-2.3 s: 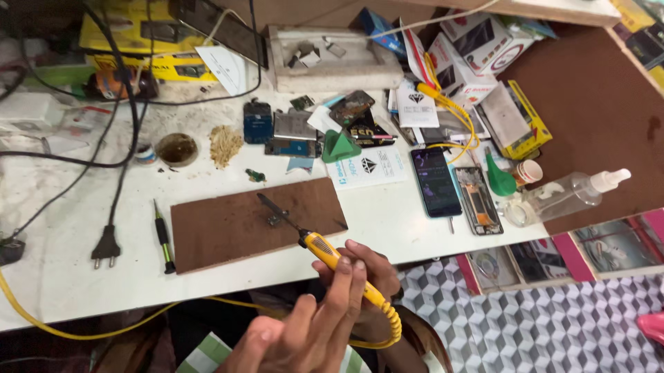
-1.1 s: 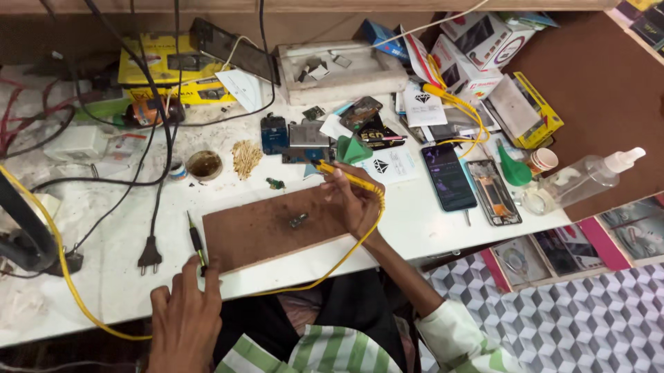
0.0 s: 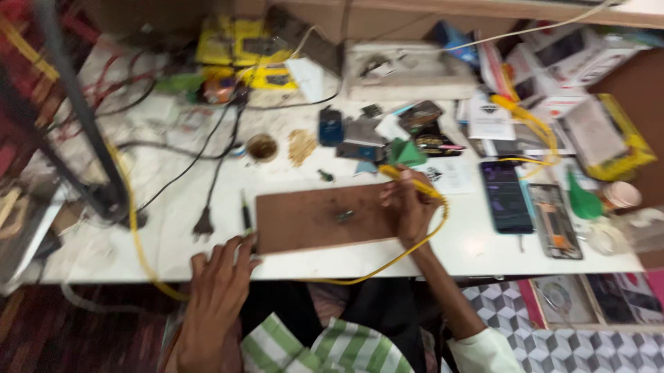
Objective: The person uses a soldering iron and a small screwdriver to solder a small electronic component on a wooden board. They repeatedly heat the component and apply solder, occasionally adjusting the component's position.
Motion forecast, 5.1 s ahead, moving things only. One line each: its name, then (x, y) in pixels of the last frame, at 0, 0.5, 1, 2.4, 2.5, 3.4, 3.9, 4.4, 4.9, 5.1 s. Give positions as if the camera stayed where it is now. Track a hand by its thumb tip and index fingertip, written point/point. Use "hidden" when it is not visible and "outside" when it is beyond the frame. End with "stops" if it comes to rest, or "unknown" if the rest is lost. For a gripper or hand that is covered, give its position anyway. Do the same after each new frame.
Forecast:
yellow soldering iron: (390, 172) (391, 178) (384, 181) (363, 158) (369, 168) (369, 164) (367, 166) stops
small black and green screwdriver: (247, 220) (248, 247) (242, 251) (300, 205) (303, 210) (296, 202) (302, 204) (300, 212) (299, 202) (302, 207)
small electronic circuit component: (344, 216) (344, 216) (344, 216) (344, 216) (344, 216) (324, 214) (330, 217) (324, 219) (317, 218) (316, 221)
left hand: (258, 261)/(251, 234) (240, 299)/(250, 272) (224, 264)/(219, 256) (284, 194)/(294, 193) (282, 191)/(293, 187) (280, 197)/(288, 189) (280, 200)/(284, 190) (283, 204)/(286, 194) (288, 192)/(293, 179) (295, 193)/(300, 181)
right hand: (407, 175)/(397, 168) (408, 177)/(397, 173) (404, 181)/(392, 172) (385, 165)/(371, 159) (385, 162)/(372, 158) (394, 163)/(378, 163) (389, 162)/(372, 163) stops

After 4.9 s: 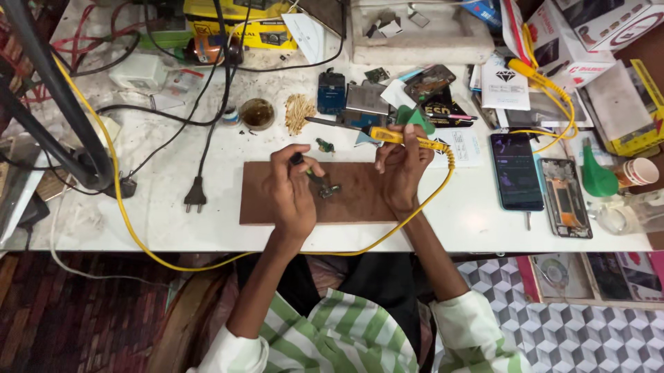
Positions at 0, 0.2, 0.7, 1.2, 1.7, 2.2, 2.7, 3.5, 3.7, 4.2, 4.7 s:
yellow soldering iron: (384, 135) (382, 136) (391, 133) (384, 137) (324, 116) (301, 128) (301, 132) (380, 122) (419, 155) (427, 173) (427, 179)
small black and green screwdriver: (310, 174) (314, 179) (301, 182) (294, 185) (293, 184) (286, 185) (290, 187) stops
small electronic circuit component: (330, 191) (329, 194) (320, 198) (320, 198) (320, 198) (320, 198) (320, 198) (320, 198) (320, 198) (326, 210) (324, 214)
left hand: (299, 162)/(304, 148) (306, 164)/(312, 151) (291, 166)/(297, 156) (281, 171)/(290, 157) (276, 178)/(285, 159) (275, 178)/(281, 159) (279, 177)/(287, 163) (281, 178)/(289, 167) (278, 180)/(288, 168) (269, 174)/(279, 167) (266, 170)/(277, 165)
right hand: (412, 130)/(391, 132) (412, 130)/(391, 133) (422, 129)/(402, 130) (415, 130)/(394, 128) (332, 120)/(324, 105) (307, 140)/(298, 118) (306, 143)/(296, 120) (408, 131)/(386, 116) (454, 158)/(421, 149) (462, 172)/(435, 168) (469, 183)/(436, 177)

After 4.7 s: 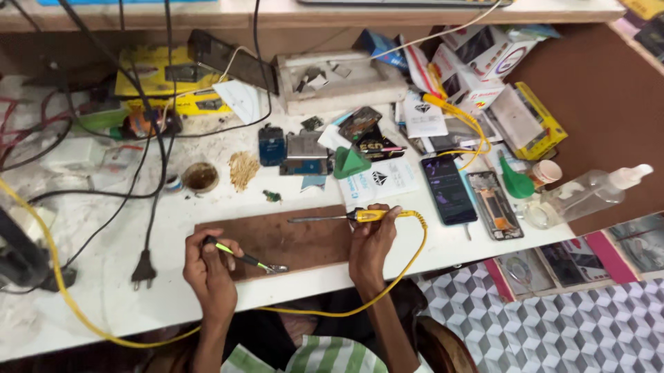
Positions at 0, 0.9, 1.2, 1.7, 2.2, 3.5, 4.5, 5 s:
yellow soldering iron: (365, 216) (368, 222) (372, 224) (371, 227) (372, 226) (372, 229) (365, 205) (365, 229)
small black and green screwdriver: (238, 255) (228, 265) (238, 258) (251, 264) (234, 279) (222, 289) (224, 239) (247, 239)
left hand: (209, 240)/(220, 233) (199, 254)/(213, 245) (209, 249)/(220, 238) (224, 256)/(230, 246) (202, 279)/(208, 269) (200, 297)/(195, 286) (200, 224)/(211, 212) (235, 221)/(246, 213)
right hand: (401, 212)/(373, 212) (400, 214)/(374, 219) (401, 217)/(376, 221) (401, 220)/(375, 222) (402, 218)/(377, 221) (399, 221)/(378, 225) (397, 201)/(368, 202) (394, 212)/(379, 220)

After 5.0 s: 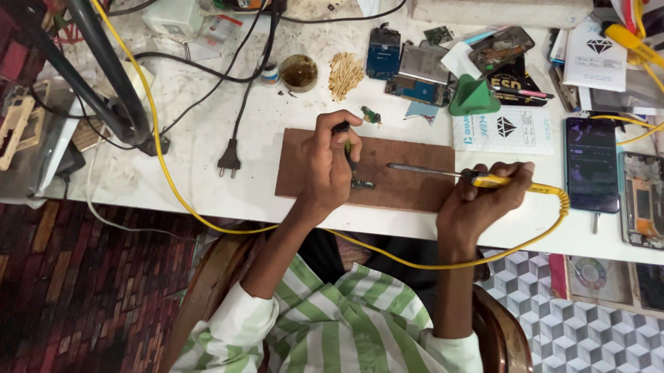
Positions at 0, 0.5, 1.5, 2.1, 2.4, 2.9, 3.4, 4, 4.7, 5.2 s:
yellow soldering iron: (485, 180) (474, 197) (481, 203) (475, 202) (473, 202) stops
small black and green screwdriver: (349, 154) (355, 156) (355, 154) (337, 144) (349, 156) (354, 159) (356, 160) (338, 150) (349, 159) (350, 158)
left hand: (341, 130)/(354, 122) (346, 135)/(363, 126) (343, 144)/(351, 135) (316, 133)/(327, 119) (339, 139)/(350, 130) (345, 141)/(360, 134) (346, 141)/(364, 135) (322, 133)/(336, 125) (342, 138)/(357, 132) (340, 141)/(359, 130)
right hand: (538, 172)/(509, 175) (537, 193)/(501, 199) (539, 203)/(503, 202) (528, 199)/(498, 203) (523, 194)/(495, 199) (522, 192)/(491, 200) (525, 195)/(492, 201) (527, 195)/(494, 200) (520, 197)/(489, 203) (522, 200)/(493, 205)

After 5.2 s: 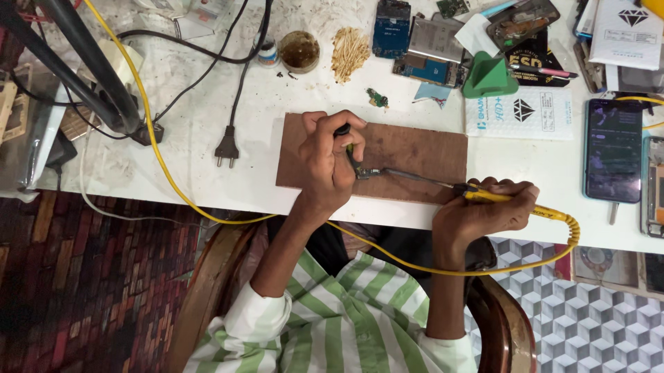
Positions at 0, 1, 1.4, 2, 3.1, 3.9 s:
small electronic circuit component: (369, 173) (367, 174) (367, 174) (364, 175) (358, 175) (355, 174)

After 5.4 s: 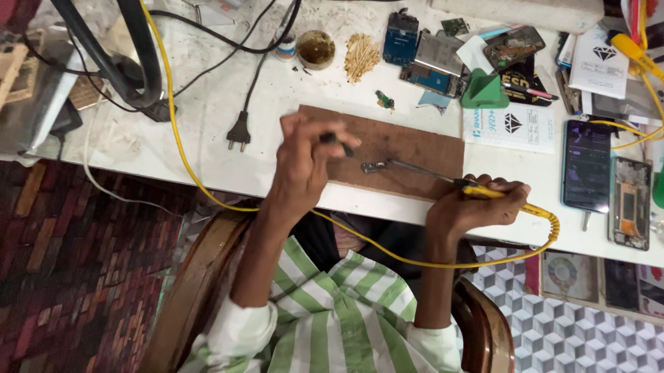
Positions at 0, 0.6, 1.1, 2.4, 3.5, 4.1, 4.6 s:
yellow soldering iron: (476, 191) (473, 195) (468, 194) (482, 194) (508, 198) (503, 201) (502, 202)
small electronic circuit component: (373, 167) (373, 167) (373, 167) (373, 167) (377, 194) (382, 179) (379, 173)
left hand: (331, 139)/(338, 131) (325, 180)/(337, 168) (374, 238)/(360, 183) (410, 293)/(389, 249) (352, 201)/(363, 195) (362, 184)/(366, 165) (381, 184)/(357, 148)
right hand: (528, 191)/(504, 196) (526, 193)/(495, 199) (523, 191)/(493, 194) (533, 192)/(505, 191) (552, 201)/(525, 201) (544, 203)/(518, 205) (544, 201)/(517, 203)

